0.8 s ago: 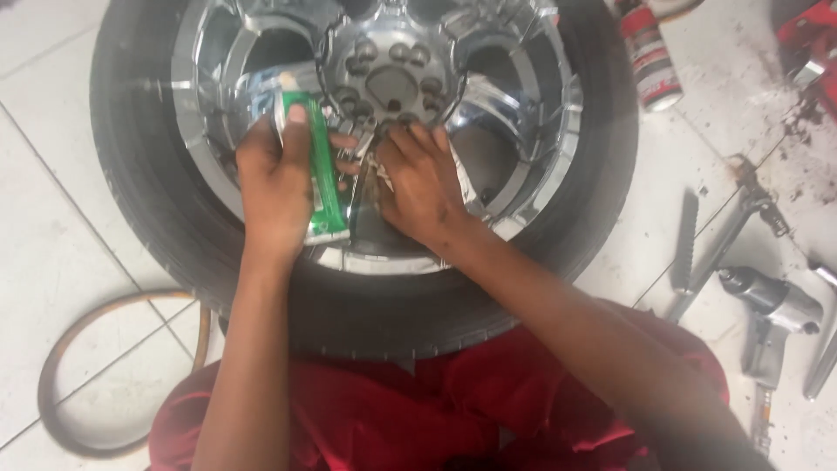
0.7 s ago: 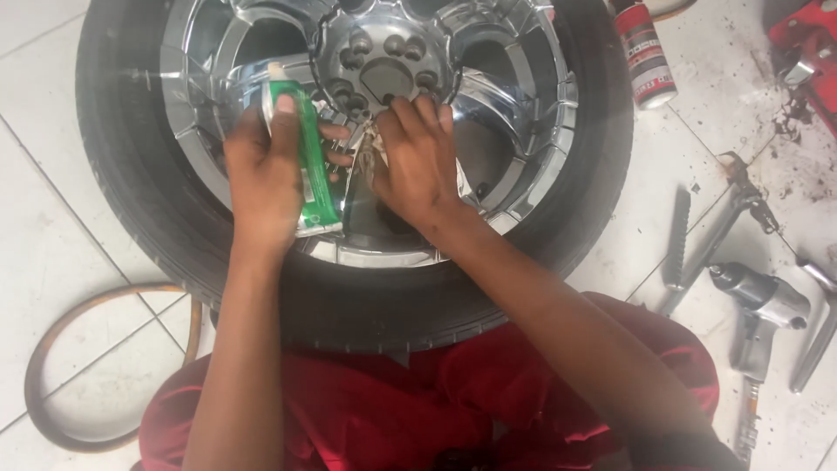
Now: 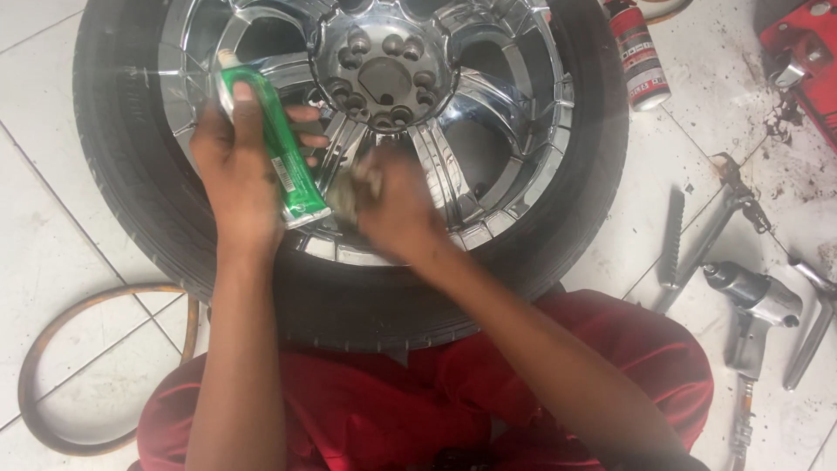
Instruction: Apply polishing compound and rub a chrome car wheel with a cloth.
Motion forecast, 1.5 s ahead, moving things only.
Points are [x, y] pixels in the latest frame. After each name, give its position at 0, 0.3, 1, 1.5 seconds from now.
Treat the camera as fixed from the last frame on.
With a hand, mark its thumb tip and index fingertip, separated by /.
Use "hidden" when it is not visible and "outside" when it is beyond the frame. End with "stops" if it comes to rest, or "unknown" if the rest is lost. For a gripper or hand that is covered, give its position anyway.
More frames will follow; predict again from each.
green tube of polishing compound: [273, 141] [272, 143] [270, 152] [259, 152]
small beige polishing cloth: [353, 188] [350, 201] [342, 161] [341, 205]
left hand: [238, 86]/[270, 96] [239, 91]/[270, 98] [233, 92]/[265, 99] [210, 100]/[251, 104]
right hand: [355, 174]/[364, 168] [359, 182]/[365, 174] [348, 173]/[351, 147] [330, 208]/[345, 181]

